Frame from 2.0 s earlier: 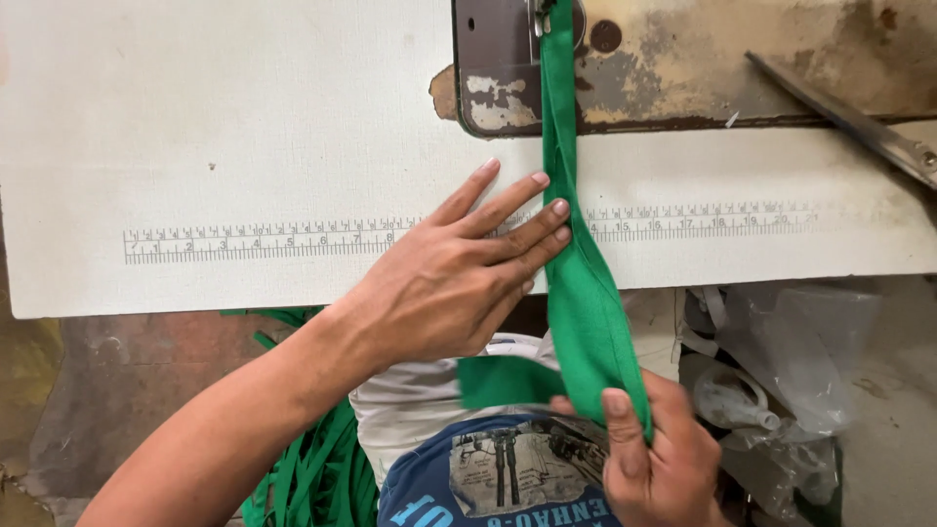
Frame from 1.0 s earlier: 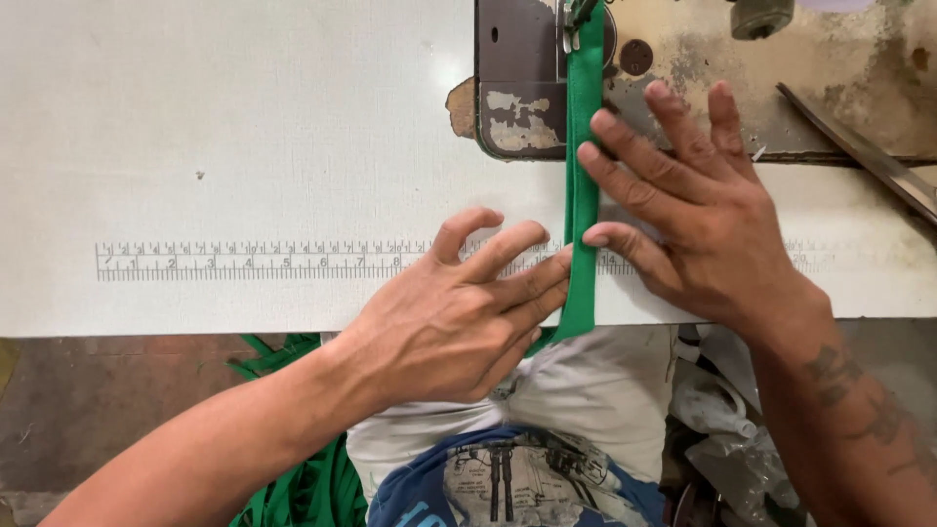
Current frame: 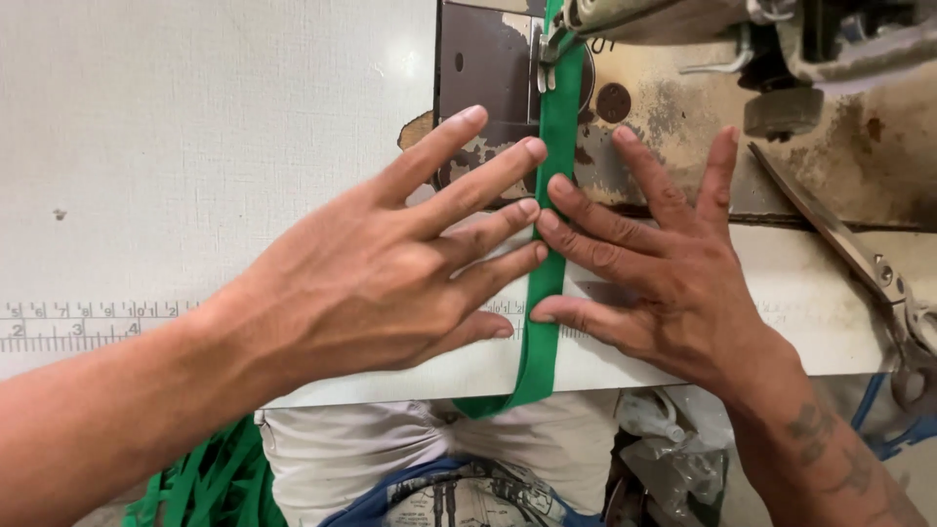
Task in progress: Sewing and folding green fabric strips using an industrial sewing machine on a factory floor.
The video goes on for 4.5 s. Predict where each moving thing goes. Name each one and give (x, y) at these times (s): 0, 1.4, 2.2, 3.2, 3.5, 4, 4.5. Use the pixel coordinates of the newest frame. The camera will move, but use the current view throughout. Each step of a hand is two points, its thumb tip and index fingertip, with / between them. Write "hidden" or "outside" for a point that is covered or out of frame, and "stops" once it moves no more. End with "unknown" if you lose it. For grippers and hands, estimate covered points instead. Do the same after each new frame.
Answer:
green fabric strip: (552, 220) (552, 317) (526, 354) (542, 267) (541, 261) (547, 226) (541, 208)
left hand: (509, 340)/(548, 249) (533, 227)/(540, 128) (500, 362)/(528, 307) (506, 388)/(530, 310) (512, 309)/(550, 258) (506, 326)/(555, 254) (504, 250)/(551, 171)
right hand: (537, 310)/(539, 216) (526, 424)/(551, 414) (525, 489)/(495, 485) (531, 299)/(530, 225) (516, 342)/(538, 246) (527, 349)/(544, 236) (535, 272)/(545, 160)

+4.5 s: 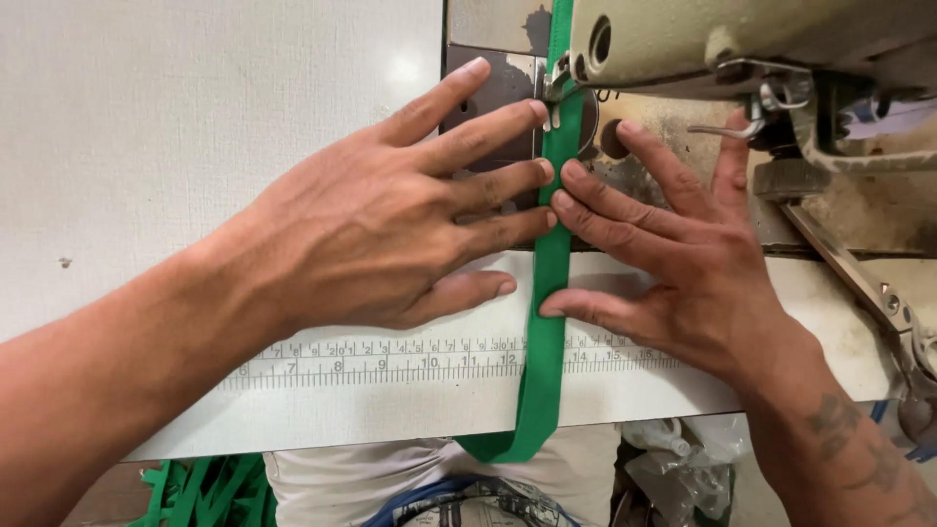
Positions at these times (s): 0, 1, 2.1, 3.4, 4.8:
green fabric strip: (552, 249) (543, 311) (541, 356) (553, 311) (551, 189)
left hand: (516, 294)/(562, 214) (496, 391)/(511, 326) (508, 464)/(554, 400) (517, 439)/(526, 401) (536, 273)/(565, 151)
right hand: (545, 307)/(556, 201) outside outside/(570, 525) (524, 352)/(540, 268) (487, 438)/(532, 390)

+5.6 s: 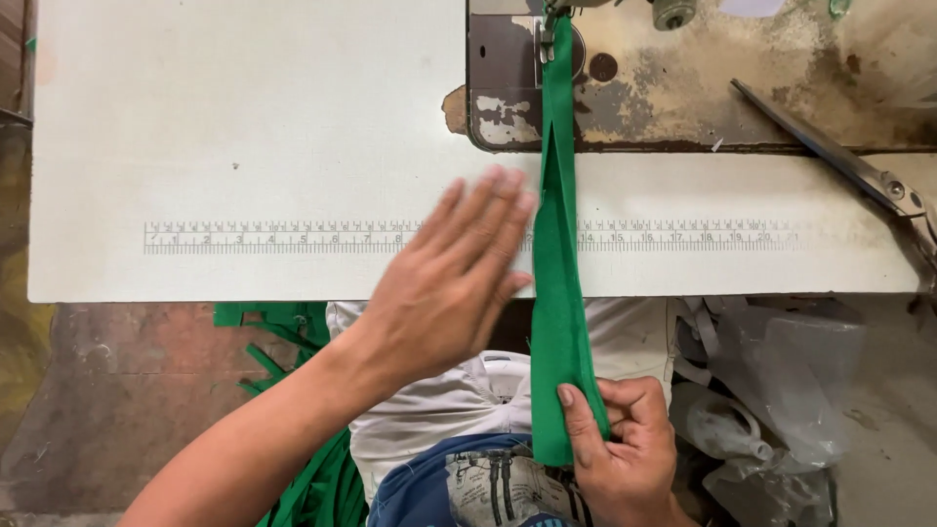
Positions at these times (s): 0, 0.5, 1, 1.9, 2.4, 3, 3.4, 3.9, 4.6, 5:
green fabric strip: (558, 249) (563, 249) (567, 235) (567, 213) (566, 181) (567, 185) (580, 236) (562, 219) (559, 221) (561, 206)
left hand: (530, 281)/(532, 198) (556, 309)/(565, 237) (553, 317)/(557, 261) (543, 208)/(575, 152) (559, 179)/(555, 91) (554, 198)/(564, 123) (539, 266)/(544, 195) (557, 302)/(574, 241) (528, 272)/(552, 245) (541, 285)/(553, 246)
right hand: (567, 398)/(593, 398) (565, 404)/(586, 400) (556, 398)/(567, 406) (568, 242)/(561, 181) (566, 230)/(555, 151) (660, 363)/(662, 334) (590, 353)/(612, 346) (573, 366)/(560, 362) (556, 392)/(580, 386) (554, 394)/(563, 392)

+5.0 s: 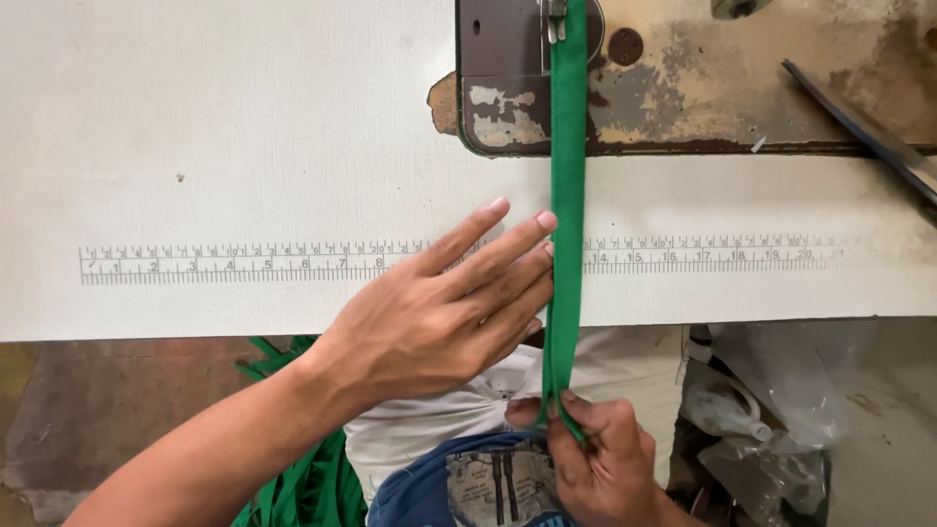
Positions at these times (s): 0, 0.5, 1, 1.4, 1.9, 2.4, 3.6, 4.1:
green fabric strip: (568, 217) (576, 224) (576, 222) (578, 177) (574, 145) (580, 184) (579, 178) (579, 176)
left hand: (543, 321)/(558, 274) (538, 321)/(572, 271) (548, 260)/(578, 208) (548, 250)/(575, 162) (553, 204)/(576, 108) (562, 300)/(576, 219) (558, 347)/(579, 279) (551, 269)/(550, 243)
right hand: (556, 422)/(565, 419) (641, 213)/(660, 171) (557, 269)/(566, 169) (564, 255)/(569, 144) (570, 219)/(585, 101) (584, 300)/(607, 311) (600, 197)/(608, 133) (561, 265)/(567, 180)

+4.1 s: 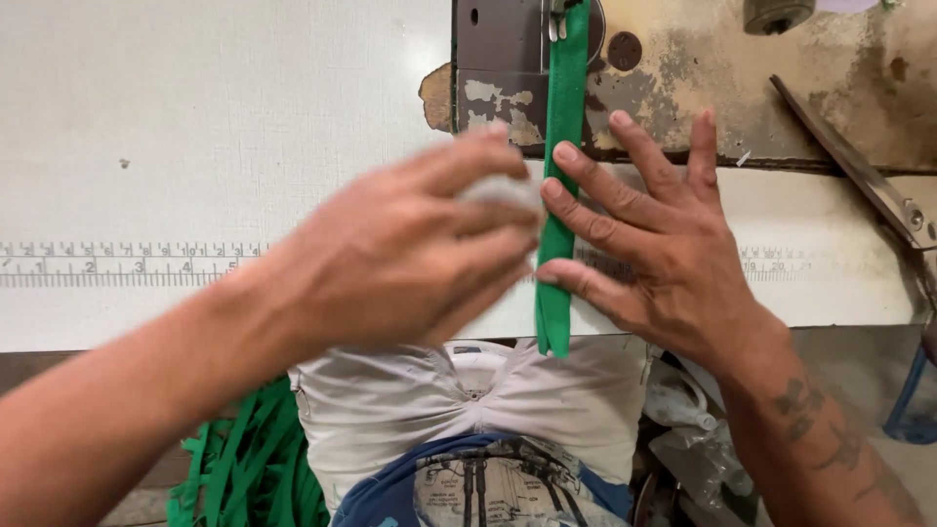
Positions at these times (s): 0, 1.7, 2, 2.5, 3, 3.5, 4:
green fabric strip: (561, 183) (565, 120) (565, 117) (561, 116) (562, 53) (554, 58) (560, 67)
left hand: (534, 281)/(531, 253) (546, 312)/(565, 226) (546, 340)/(555, 252) unknown
right hand: (538, 273)/(550, 187) (571, 248)/(578, 247) (557, 248)/(567, 243) (537, 304)/(538, 234) (533, 257)/(541, 176) (567, 183)/(612, 84) (578, 145)/(587, 143)

